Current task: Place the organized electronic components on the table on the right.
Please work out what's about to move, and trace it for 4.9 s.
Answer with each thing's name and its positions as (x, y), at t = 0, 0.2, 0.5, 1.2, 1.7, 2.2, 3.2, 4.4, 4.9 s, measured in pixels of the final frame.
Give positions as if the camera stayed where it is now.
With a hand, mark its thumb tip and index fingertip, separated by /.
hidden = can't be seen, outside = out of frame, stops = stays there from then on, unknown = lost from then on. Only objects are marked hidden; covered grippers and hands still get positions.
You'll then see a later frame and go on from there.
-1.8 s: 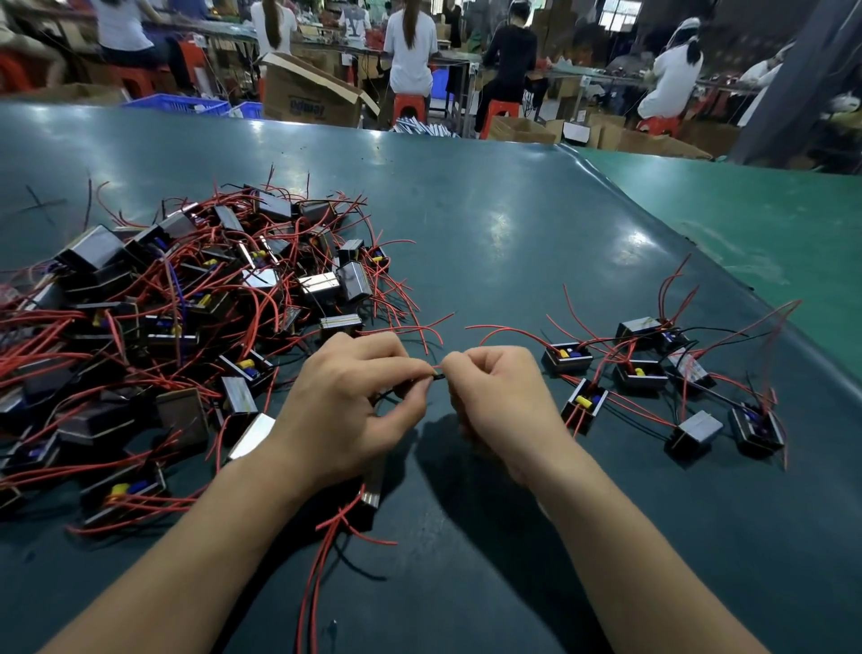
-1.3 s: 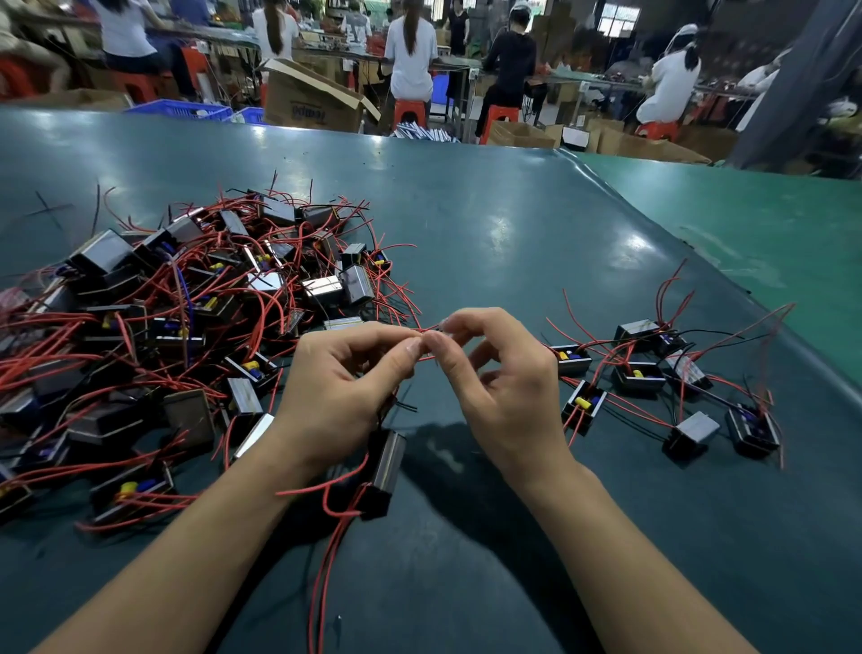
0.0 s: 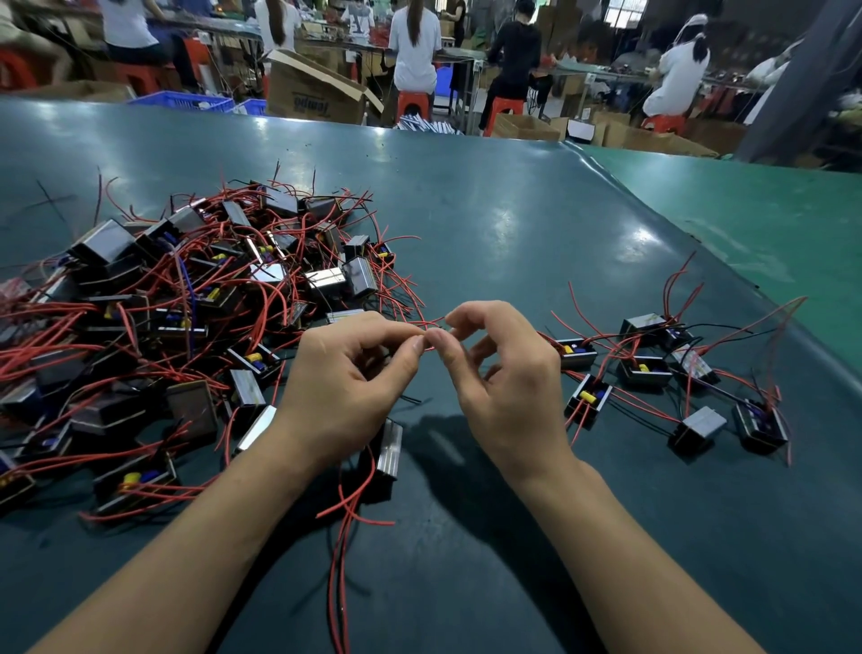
pair of black electronic modules with red and black wires: (384, 458) (380, 459) (375, 462) (377, 458) (377, 476) (381, 452) (388, 455) (389, 465) (391, 455)
left hand: (420, 339)/(433, 338) (418, 342)/(428, 343) (417, 353)/(422, 353) (413, 345)/(423, 343) (429, 366)/(425, 372) (410, 339)/(421, 336) (419, 340)/(429, 335) (423, 347)/(428, 342) (415, 338)/(422, 335)
right hand: (436, 328)/(451, 327) (441, 328)/(455, 342) (441, 335)/(456, 371) (445, 343)/(448, 345) (450, 366)/(451, 385) (444, 350)/(439, 342) (443, 335)/(445, 348) (438, 356)/(448, 363) (443, 344)/(446, 344)

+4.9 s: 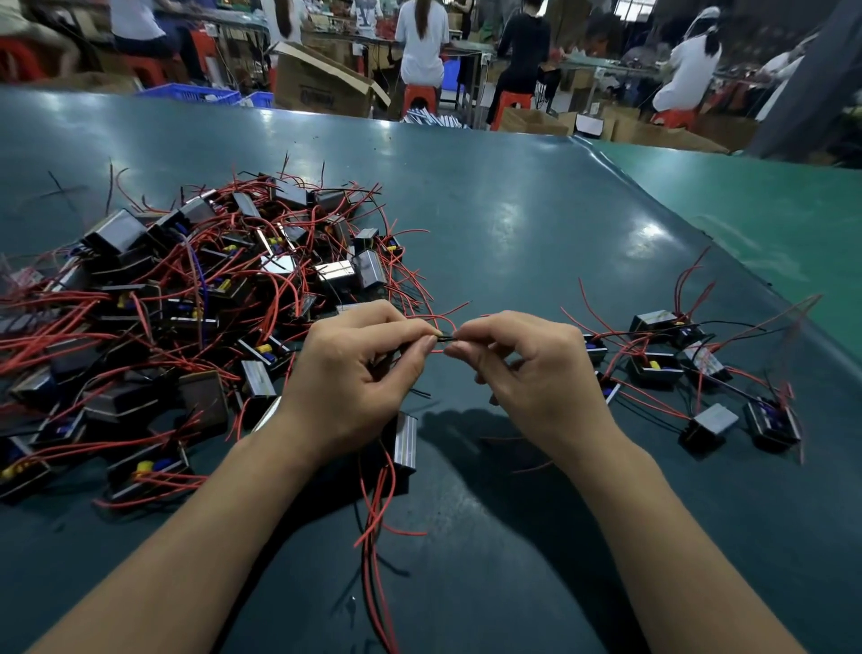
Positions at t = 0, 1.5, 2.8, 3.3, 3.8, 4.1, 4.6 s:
pair of black electronic modules with red and black wires: (400, 449) (413, 450) (411, 444) (413, 443) (413, 445) (420, 437) (421, 440)
left hand: (425, 332)/(432, 330) (420, 357)/(415, 332) (432, 360)/(444, 345) (424, 331)/(427, 348) (412, 324)/(414, 335) (414, 326)/(414, 328) (414, 342)/(420, 335)
right hand: (454, 338)/(456, 339) (491, 327)/(485, 355) (492, 324)/(474, 331) (491, 325)/(476, 332) (459, 354)/(455, 368) (447, 372)/(448, 356) (445, 345)/(455, 346)

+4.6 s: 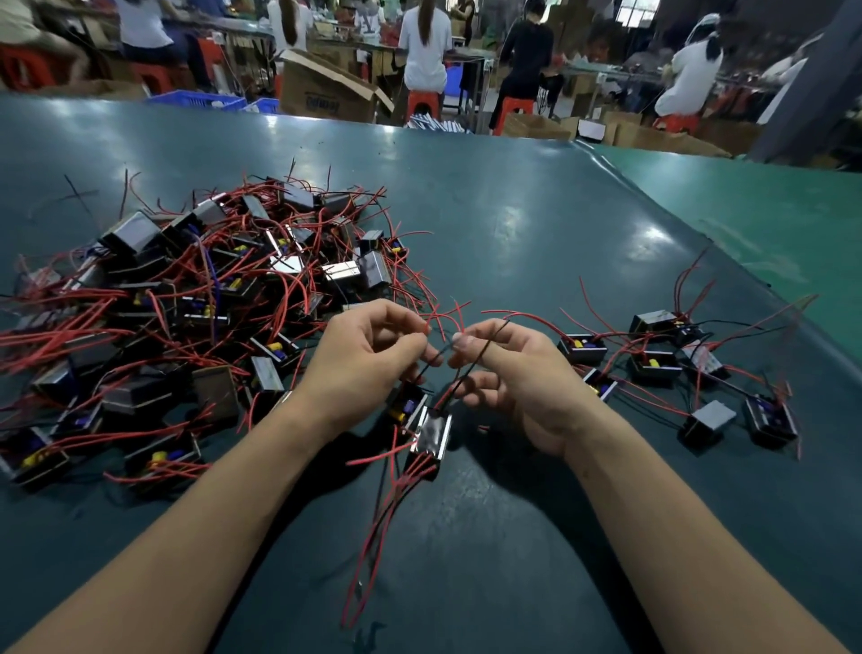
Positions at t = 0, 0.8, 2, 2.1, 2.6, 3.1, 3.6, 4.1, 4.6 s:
pair of black electronic modules with red and black wires: (427, 434) (429, 440) (385, 433) (379, 431) (373, 421) (376, 441) (380, 446) (373, 451) (368, 451)
left hand: (420, 339)/(425, 332) (457, 348)/(461, 342) (445, 356)/(442, 366) (431, 352)/(428, 363) (428, 346)/(427, 356) (440, 363)/(439, 372) (449, 374)/(460, 375) (440, 380)/(449, 374) (440, 377)/(444, 372)
right hand: (450, 342)/(460, 342) (491, 340)/(486, 329) (473, 354)/(481, 360) (504, 338)/(510, 344) (469, 364)/(467, 367) (493, 338)/(491, 340) (456, 365)/(454, 373) (449, 372)/(448, 375) (465, 367)/(467, 371)

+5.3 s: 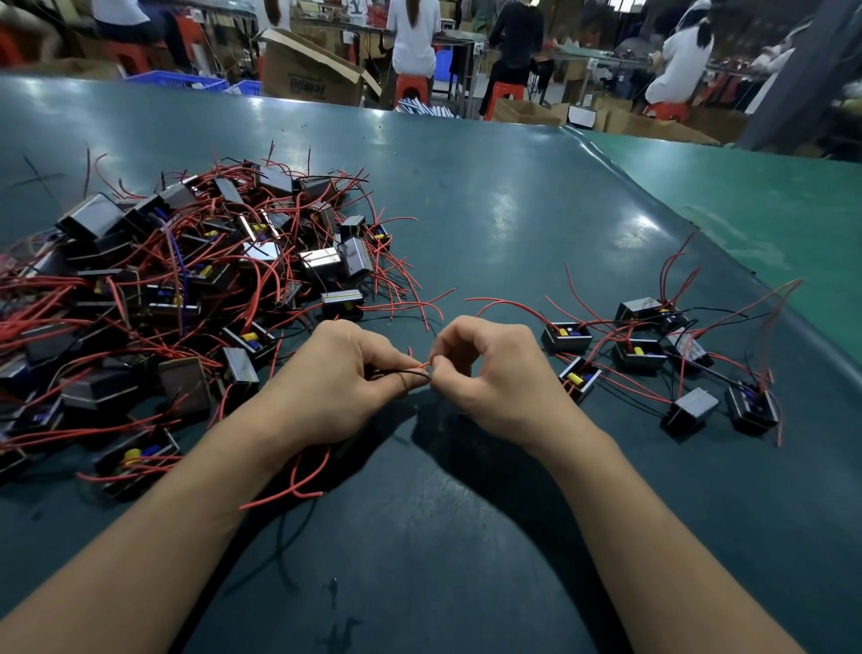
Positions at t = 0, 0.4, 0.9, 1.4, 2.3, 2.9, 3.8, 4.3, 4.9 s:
left hand: (426, 373)/(433, 372) (423, 354)/(428, 364) (426, 349)/(430, 337) (430, 338)/(436, 310) (376, 287)/(386, 300) (385, 311)/(403, 355) (400, 328)/(361, 315) (423, 348)/(427, 341) (427, 351)/(434, 353)
right hand: (431, 362)/(434, 368) (471, 356)/(460, 354) (443, 353)/(448, 360) (446, 331)/(444, 332) (467, 327)/(466, 333) (446, 352)/(445, 362) (451, 346)/(440, 325) (448, 337)/(448, 321) (450, 323)/(446, 318)

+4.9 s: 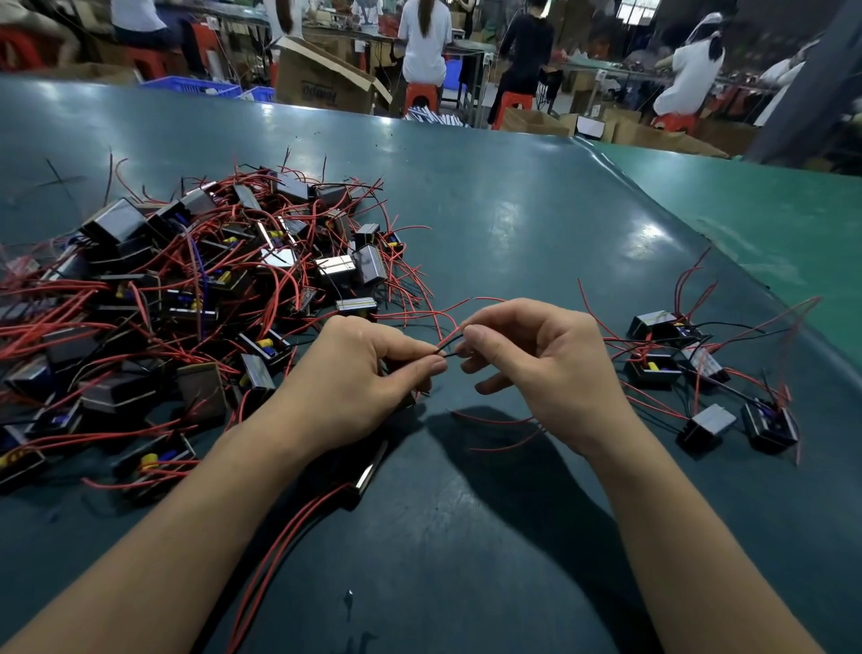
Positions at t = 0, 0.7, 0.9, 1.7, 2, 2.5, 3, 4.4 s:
left hand: (442, 362)/(450, 364) (435, 349)/(440, 355) (443, 355)/(444, 361) (437, 346)/(442, 354) (435, 358)/(452, 342) (442, 341)/(450, 349) (435, 343)/(437, 356) (427, 339)/(436, 338)
right hand: (466, 334)/(463, 330) (501, 332)/(501, 338) (464, 359)/(457, 357) (461, 357)/(458, 363) (462, 350)/(466, 356) (463, 336)/(466, 343) (460, 332)/(466, 343) (447, 331)/(455, 356)

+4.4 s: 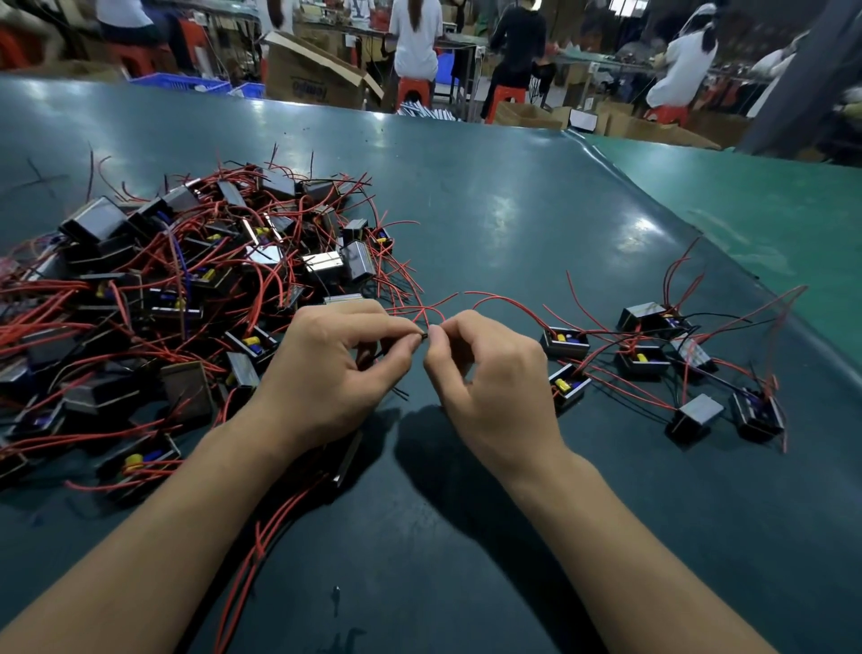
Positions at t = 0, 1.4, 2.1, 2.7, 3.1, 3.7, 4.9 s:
pair of black electronic modules with red and black wires: (341, 461) (341, 459) (331, 474) (357, 468) (364, 465) (372, 468) (356, 462)
left hand: (414, 334)/(424, 333) (416, 344)/(426, 341) (418, 352)/(428, 352) (432, 340)/(436, 340) (426, 323)/(433, 329) (445, 358)/(451, 349) (418, 344)/(419, 340)
right hand: (434, 326)/(443, 351) (430, 359)/(449, 366) (437, 347)/(428, 350) (452, 335)/(485, 352) (426, 352)/(447, 391) (424, 367)/(419, 350) (446, 332)/(454, 328)

